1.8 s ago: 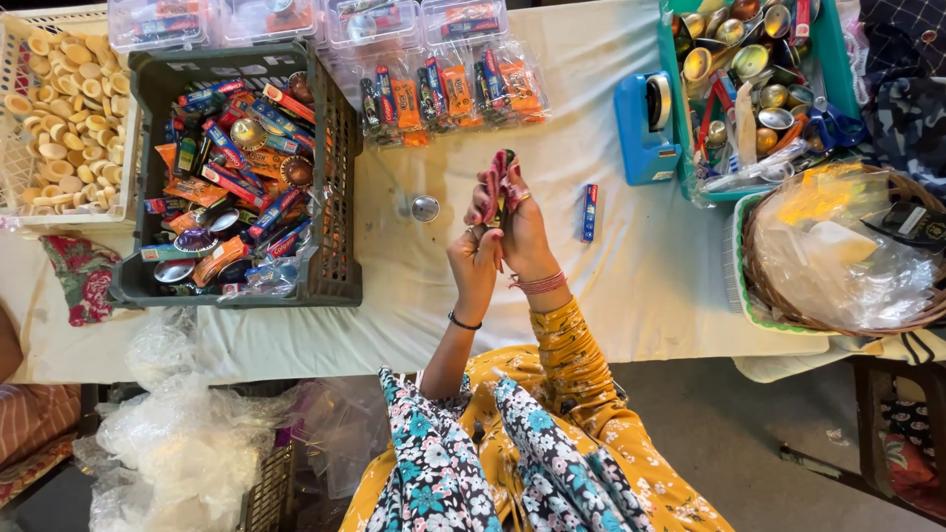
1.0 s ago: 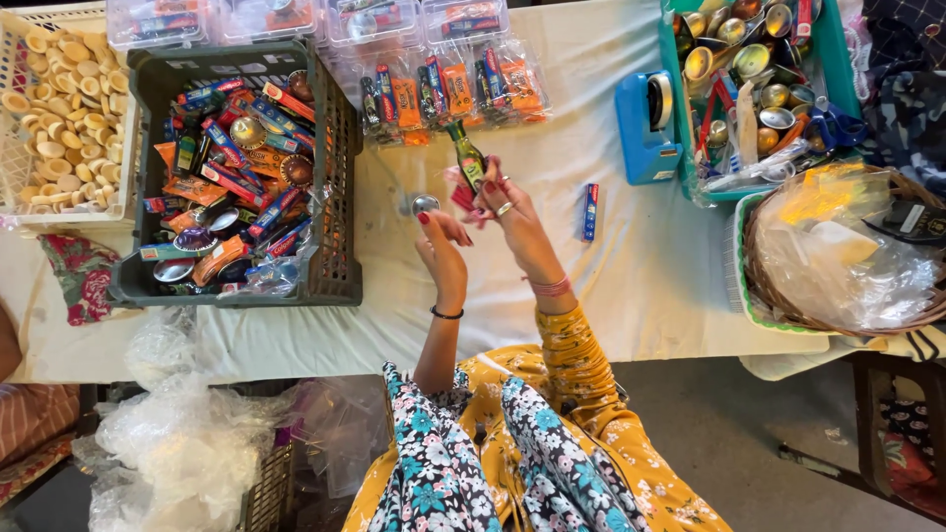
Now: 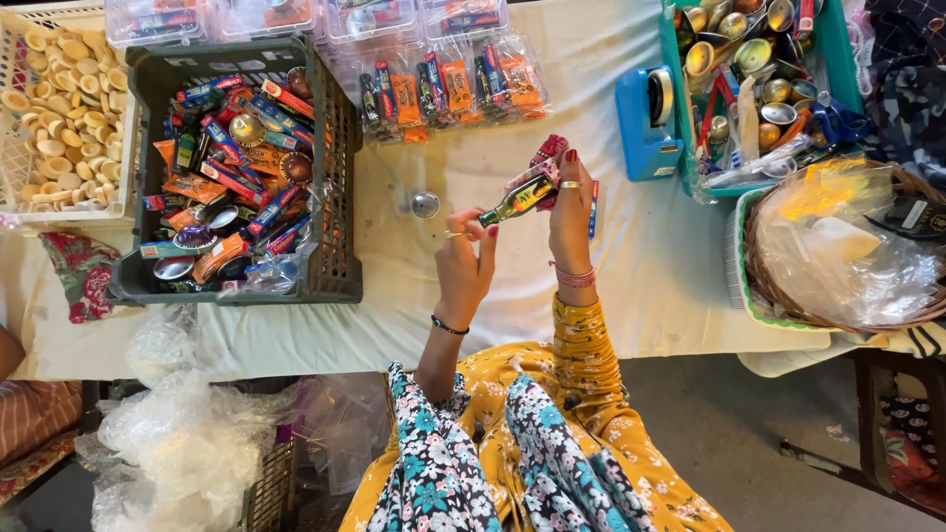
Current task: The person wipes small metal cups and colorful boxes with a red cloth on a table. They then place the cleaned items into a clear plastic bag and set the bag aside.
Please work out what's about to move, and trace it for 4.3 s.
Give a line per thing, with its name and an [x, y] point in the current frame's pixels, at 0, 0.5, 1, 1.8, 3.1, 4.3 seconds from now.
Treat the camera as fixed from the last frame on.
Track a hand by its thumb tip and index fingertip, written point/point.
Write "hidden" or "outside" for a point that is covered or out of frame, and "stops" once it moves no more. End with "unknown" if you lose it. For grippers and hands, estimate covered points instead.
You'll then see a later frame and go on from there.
small dark green bottle: [520, 198] [531, 201] [434, 208] [463, 199] [461, 210] [461, 210]
red patterned cloth: [545, 163] [547, 160] [567, 170] [592, 204] [550, 171] [499, 204]
blue and red toothpaste box: [594, 208] [594, 208] [592, 201] [589, 193] [541, 202] [480, 194]
left hand: [494, 226]/[480, 214] [525, 241]/[509, 250] [457, 228]/[470, 239] [466, 220]/[455, 210] [521, 227]/[518, 214] [517, 227]/[469, 152]
right hand: [572, 153]/[550, 170] [577, 158]/[550, 163] [580, 154]/[569, 166] [584, 207]/[602, 200] [570, 154]/[537, 149] [495, 209]/[483, 188]

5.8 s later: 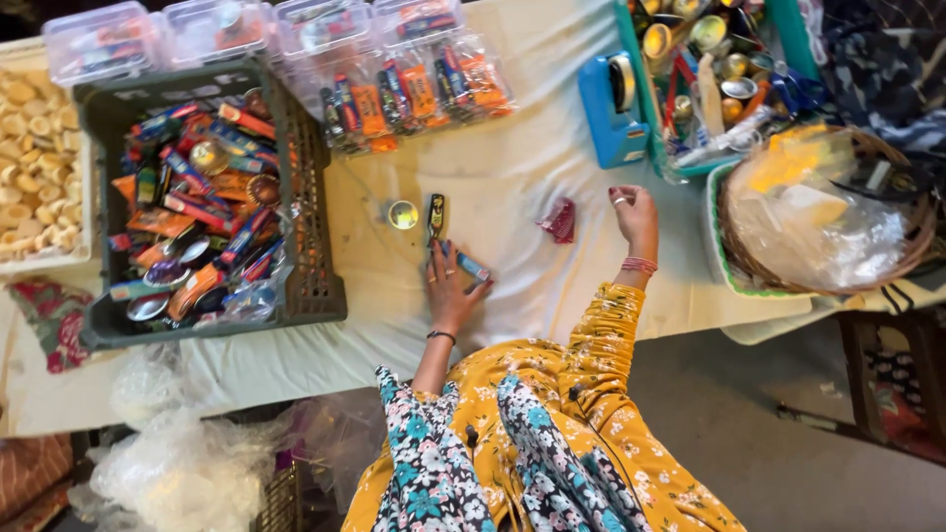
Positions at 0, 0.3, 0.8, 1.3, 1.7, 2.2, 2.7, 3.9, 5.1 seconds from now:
small dark green bottle: [436, 217] [436, 217] [436, 217] [436, 217] [436, 217] [436, 217] [436, 217] [464, 202] [509, 180]
blue and red toothpaste box: [471, 267] [452, 243] [458, 237] [458, 237] [458, 238] [461, 247] hidden hidden [472, 262]
clear plastic bag: hidden hidden hidden [799, 143] [800, 167] [715, 171] [476, 250] [397, 212] [464, 239]
left hand: [491, 282]/[447, 241] [473, 275]/[460, 251] [473, 275]/[464, 249] [474, 278]/[465, 250] [473, 276]/[466, 248] [483, 279]/[454, 249] [470, 249]/[483, 237] [381, 213]/[383, 197] [466, 226]/[474, 216]
right hand: [610, 189]/[619, 191] [703, 183]/[707, 180] [732, 183]/[757, 180] [744, 145]/[760, 141] [778, 168]/[787, 170] [690, 189]/[697, 187] [475, 309]/[473, 293] [461, 235]/[457, 222] [510, 172]/[529, 146]

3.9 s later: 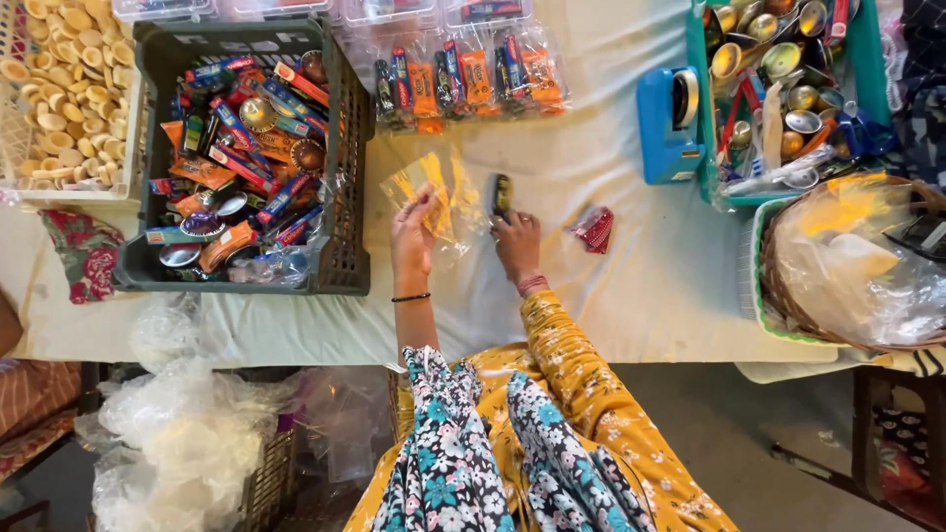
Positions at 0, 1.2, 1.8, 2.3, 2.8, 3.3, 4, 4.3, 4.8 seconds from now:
small dark green bottle: [501, 199] [569, 191] [526, 214] [503, 229] [490, 272] [508, 212] [504, 221] [479, 213] [446, 208]
blue and red toothpaste box: hidden [517, 267] [517, 267] [517, 267] [517, 267] [517, 267] [517, 267] [517, 267] [510, 247]
clear plastic bag: [436, 199] [503, 239] [515, 251] [515, 267] [522, 278] [525, 231] [528, 240] [497, 219] [470, 199]
left hand: [421, 198]/[424, 182] [507, 226]/[516, 217] [529, 247]/[540, 230] [523, 244]/[533, 234] [518, 239]/[524, 233] [498, 244]/[492, 226] [508, 249]/[504, 233] [494, 234]/[496, 224] [472, 213]/[462, 203]
right hand: [494, 231]/[491, 218] [570, 181]/[595, 158] [537, 183]/[559, 176] [514, 192]/[532, 195] [506, 221]/[511, 219] [551, 177]/[555, 179] [541, 189]/[536, 188] [547, 165]/[542, 167] [504, 239]/[526, 212]

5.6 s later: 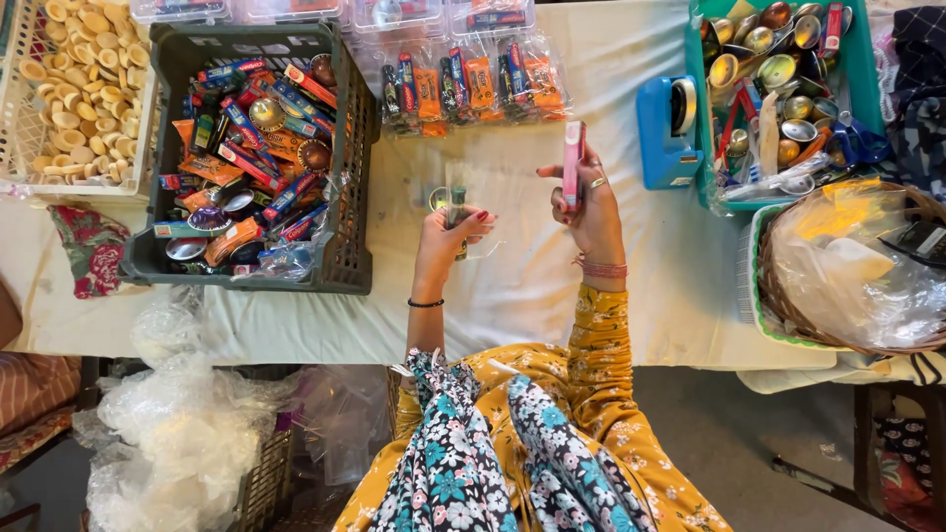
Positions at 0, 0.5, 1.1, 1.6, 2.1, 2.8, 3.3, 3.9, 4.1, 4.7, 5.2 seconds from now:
small dark green bottle: [457, 219] [464, 217] [476, 223] [491, 246] [477, 238] [401, 222] [421, 221] [474, 239] [485, 245] stops
blue and red toothpaste box: [572, 167] [576, 167] [568, 194] [533, 205] [494, 236] [409, 204] [433, 207] [489, 241] [501, 257] [489, 264] [494, 261]
small steel cup: [440, 199] [440, 199] [440, 199] [440, 199] [440, 199] hidden hidden [616, 168] [592, 164] [526, 244] [527, 264]
clear plastic bag: [467, 222] [477, 233] [487, 236] [507, 246] [502, 242] [410, 195] [439, 201] [503, 229] [512, 249] stops
left hand: [477, 213]/[482, 213] [493, 223]/[489, 222] [498, 230]/[496, 226] [517, 240]/[524, 237] [502, 228]/[505, 218] [402, 201]/[400, 188] [430, 202]/[431, 190] [494, 227]/[499, 219] [514, 250]/[512, 239] [506, 261]/[503, 252] [496, 232]/[511, 233]
right hand: [589, 159]/[576, 138] [593, 177]/[602, 159] [592, 191]/[587, 181] [548, 188]/[561, 166] [516, 190]/[508, 192] [430, 218]/[427, 176] [446, 243]/[445, 212] [612, 174]/[627, 146] [579, 182]/[617, 149] [539, 225]/[536, 205] [539, 241]/[535, 228]

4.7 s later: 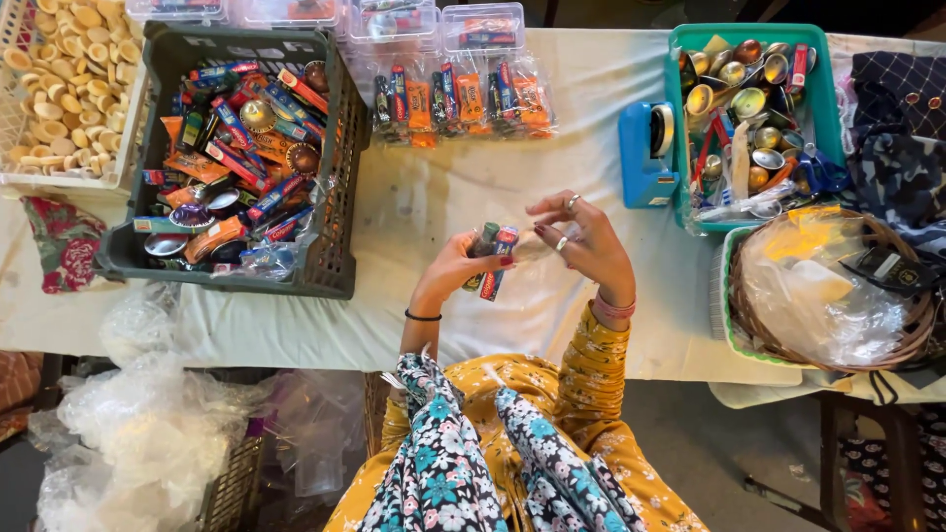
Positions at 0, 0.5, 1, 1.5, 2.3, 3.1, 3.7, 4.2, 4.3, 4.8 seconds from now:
small dark green bottle: [479, 257] [484, 253] [471, 241] [466, 235] [479, 229] [534, 183] [514, 157] [406, 107] [403, 107] [387, 97]
blue and red toothpaste box: [498, 262] [502, 259] [488, 243] [485, 235] [504, 229] [544, 178] [521, 151] [419, 101] [416, 101] [400, 91]
small steel cup: [532, 245] [534, 263] [521, 254] [516, 245] [527, 235] hidden hidden [441, 117] [439, 114] [422, 100]
clear plastic bag: [510, 259] [515, 258] [503, 242] [499, 233] [503, 230] [544, 185] [525, 158] [426, 105] [424, 104] [407, 95]
left hand: [507, 265]/[503, 256] [498, 237]/[511, 239] [463, 215]/[496, 213] [450, 211]/[477, 190] [457, 219]/[484, 209] [450, 222]/[459, 205] [459, 286]/[437, 259] [466, 284]/[445, 259] [462, 285]/[443, 260] [459, 289]/[438, 262]
right hand: [542, 230]/[539, 211] [542, 245]/[538, 232] [547, 245]/[556, 211] [542, 221]/[546, 207] [516, 248]/[515, 230] [582, 196]/[571, 180] [547, 171]/[545, 156] [449, 101]/[448, 94] [446, 100]/[448, 90] [501, 189]/[505, 170]

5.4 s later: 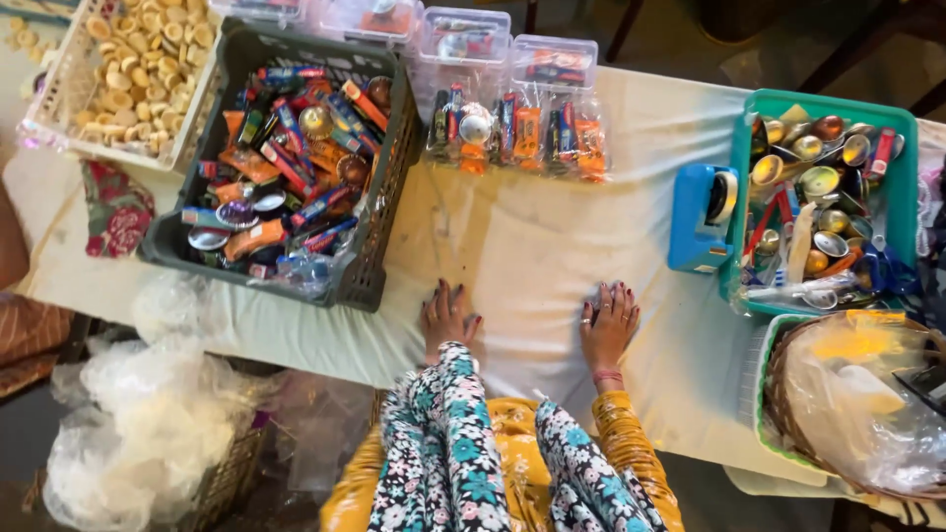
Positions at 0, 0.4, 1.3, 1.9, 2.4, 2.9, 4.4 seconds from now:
left hand: [475, 316]/[460, 286] [332, 186]/[328, 174] [306, 212]/[297, 202] [315, 212]/[259, 185] [316, 204]/[252, 187] [311, 213]/[262, 178] [308, 194]/[290, 185]

